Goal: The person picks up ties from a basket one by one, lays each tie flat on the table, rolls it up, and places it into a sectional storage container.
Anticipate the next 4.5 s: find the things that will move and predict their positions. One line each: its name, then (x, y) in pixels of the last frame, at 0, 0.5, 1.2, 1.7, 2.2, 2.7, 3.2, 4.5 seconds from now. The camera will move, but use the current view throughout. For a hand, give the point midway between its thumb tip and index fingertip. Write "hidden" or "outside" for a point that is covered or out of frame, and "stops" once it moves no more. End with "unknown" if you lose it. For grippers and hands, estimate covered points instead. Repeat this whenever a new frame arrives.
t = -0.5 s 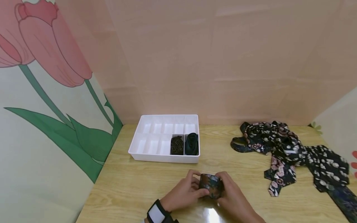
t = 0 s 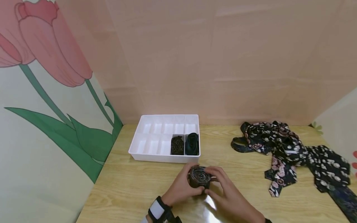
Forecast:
brown tie with blue-gray flowers: (199, 177) (200, 181) (199, 180) (190, 171) (165, 139) (161, 138) (164, 141) (163, 142)
left hand: (211, 176) (213, 181) (211, 180) (202, 169) (178, 139) (172, 139) (174, 141) (174, 142)
right hand: (213, 181) (213, 181) (212, 180) (214, 162) (208, 152) (208, 153) stops

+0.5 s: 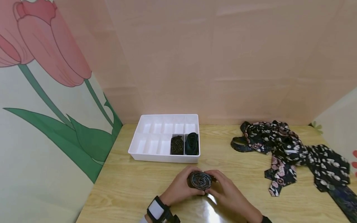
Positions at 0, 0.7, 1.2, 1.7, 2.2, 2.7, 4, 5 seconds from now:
brown tie with blue-gray flowers: (200, 181) (199, 180) (190, 171) (165, 139) (161, 138) (164, 140) (163, 142) (165, 143)
left hand: (213, 181) (211, 179) (202, 169) (177, 138) (171, 139) (174, 141) (174, 142) (170, 144)
right hand: (213, 181) (211, 180) (214, 162) (208, 152) (208, 153) (208, 152) (208, 155) (218, 154)

